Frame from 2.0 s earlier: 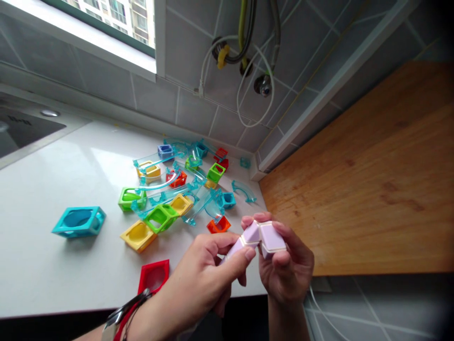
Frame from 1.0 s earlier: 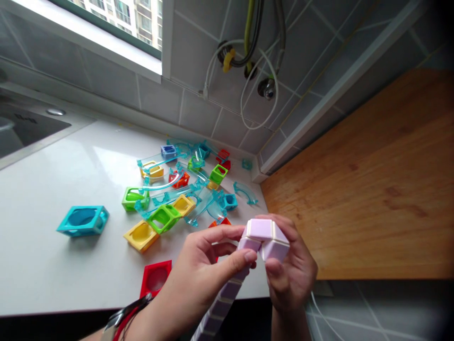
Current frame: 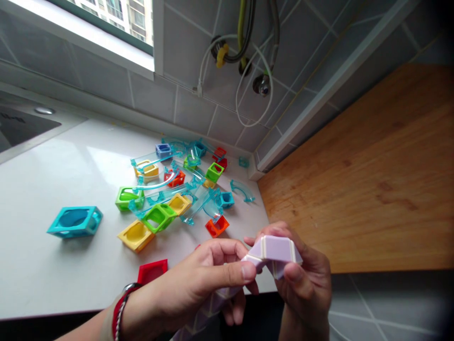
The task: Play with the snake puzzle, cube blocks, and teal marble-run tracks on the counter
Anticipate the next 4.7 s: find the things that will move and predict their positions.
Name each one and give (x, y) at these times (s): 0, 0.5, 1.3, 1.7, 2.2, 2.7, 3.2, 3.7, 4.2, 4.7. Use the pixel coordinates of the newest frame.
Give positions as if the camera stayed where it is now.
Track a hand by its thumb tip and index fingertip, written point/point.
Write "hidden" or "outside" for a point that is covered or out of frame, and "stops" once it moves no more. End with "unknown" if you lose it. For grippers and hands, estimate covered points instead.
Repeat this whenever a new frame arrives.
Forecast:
lilac snake puzzle: (219, 297) (226, 284) (232, 287) (238, 245) (217, 284) (221, 300) (214, 289) (210, 283) (211, 295) (209, 297)
left hand: (260, 269)/(254, 277) (252, 251)/(248, 262) (250, 254)/(259, 239) (250, 253)/(253, 240) (249, 253)/(245, 269) (254, 268)/(259, 306) (242, 245)/(246, 278) (241, 240)/(240, 265) (250, 260)/(246, 281) (245, 248)/(235, 259)
right hand: (283, 269)/(273, 239) (275, 263)/(268, 232) (265, 248)/(264, 221) (266, 246)/(272, 215) (274, 261)/(268, 230) (278, 284)/(275, 257) (259, 249)/(256, 229) (253, 234)/(249, 220) (256, 259)/(252, 241) (246, 253)/(240, 233)

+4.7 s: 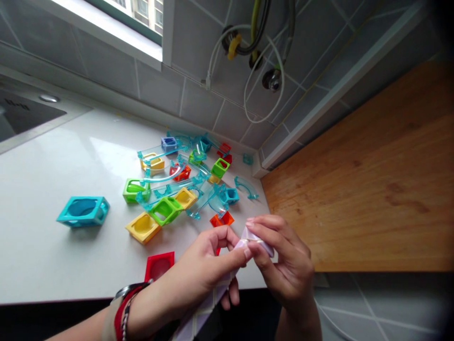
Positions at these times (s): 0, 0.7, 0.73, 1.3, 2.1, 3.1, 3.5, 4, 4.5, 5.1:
lilac snake puzzle: (220, 289) (225, 274) (225, 274) (218, 274) (221, 276) (220, 286) (222, 290) (239, 246) (232, 247) (220, 247)
left hand: (256, 243)/(243, 253) (248, 235)/(255, 226) (248, 235)/(254, 226) (242, 237)/(248, 255) (246, 238)/(245, 248) (245, 241)/(245, 273) (244, 244)/(254, 292) (246, 249)/(252, 254) (244, 245)/(237, 250) (238, 252)/(242, 238)
right hand: (255, 248)/(250, 228) (266, 237)/(263, 216) (266, 236)/(263, 214) (289, 255)/(274, 211) (256, 246)/(257, 202) (250, 248)/(251, 213) (271, 250)/(258, 228) (272, 245)/(270, 217) (255, 265)/(260, 223) (243, 252)/(256, 223)

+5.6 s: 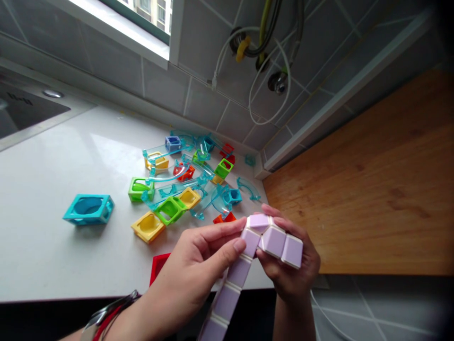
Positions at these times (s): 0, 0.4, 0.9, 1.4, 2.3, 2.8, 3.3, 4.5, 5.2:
lilac snake puzzle: (238, 273) (232, 265) (232, 264) (227, 287) (235, 339) outside (215, 260) hidden hidden
left hand: (248, 244)/(251, 220) (228, 247)/(250, 232) (240, 237)/(247, 238) (255, 258)/(247, 279) (277, 286)/(248, 283) (345, 329)/(305, 286) (282, 257)/(270, 234) unknown
right hand: (257, 251)/(275, 224) (254, 245)/(273, 222) (264, 247)/(286, 228) (278, 265)/(268, 233) (279, 293)/(273, 256) (330, 307)/(349, 253) (336, 247)/(296, 210) unknown

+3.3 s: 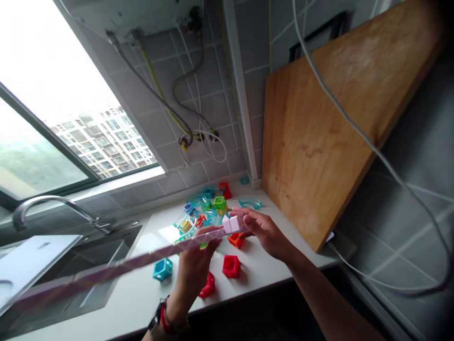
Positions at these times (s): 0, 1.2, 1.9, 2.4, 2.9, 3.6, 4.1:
lilac snake puzzle: (170, 250) (269, 280) (197, 291) (222, 230) (215, 252) (228, 238) (224, 243)
left hand: (220, 240)/(221, 232) outside/(229, 331) (207, 305)/(197, 265) (193, 242)/(180, 234) (195, 258)/(187, 246) (206, 262)/(200, 238) (200, 264)/(194, 236)
right hand: (242, 220)/(231, 211) (305, 303)/(290, 239) (210, 332)/(217, 272) (213, 259)/(209, 248) (202, 265)/(199, 248) (202, 249)/(209, 248) (203, 259)/(202, 250)

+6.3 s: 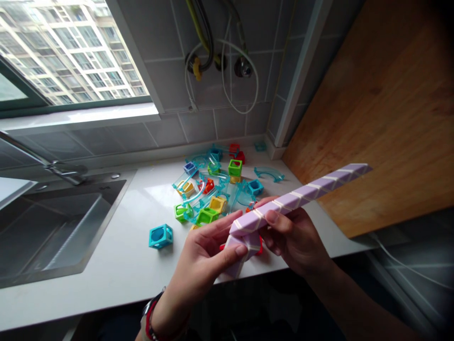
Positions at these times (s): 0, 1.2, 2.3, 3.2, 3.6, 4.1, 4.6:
lilac snake puzzle: (277, 207) (273, 227) (270, 207) (264, 208) (264, 221) (274, 219) (268, 211)
left hand: (244, 250)/(243, 215) (233, 256)/(233, 223) (236, 242)/(210, 206) (233, 242)/(211, 203) (236, 249)/(227, 206) (240, 234)/(235, 209) (240, 225)/(233, 206)
right hand: (266, 213)/(258, 209) (264, 250)/(252, 226) (254, 233)/(252, 229) (262, 229)/(250, 210) (273, 235)/(256, 221) (279, 238)/(264, 219) (266, 230)/(261, 209)

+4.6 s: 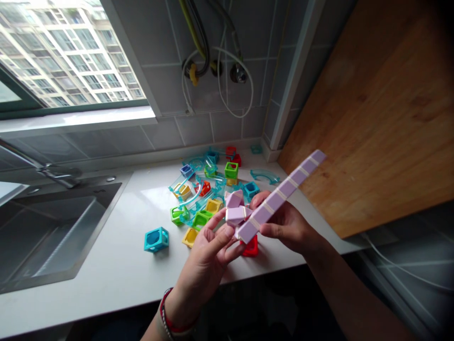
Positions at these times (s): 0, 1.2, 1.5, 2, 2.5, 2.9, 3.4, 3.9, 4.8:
lilac snake puzzle: (262, 213) (268, 207) (261, 209) (263, 218) (271, 231) (270, 250) (267, 244) (278, 227) (262, 201)
left hand: (235, 227)/(228, 209) (247, 240)/(251, 230) (243, 238)/(245, 227) (225, 233)/(237, 222) (215, 227)/(231, 223) (217, 226)/(228, 224) (232, 230)/(225, 223) (230, 221)/(235, 222) (239, 228)/(252, 231)
right hand: (260, 231)/(255, 211) (253, 229)/(255, 226) (252, 218)/(257, 221) (256, 229)/(245, 217) (240, 238)/(241, 218) (238, 248)/(239, 226) (239, 243)/(240, 220) (241, 237)/(239, 221) (252, 220)/(253, 218)

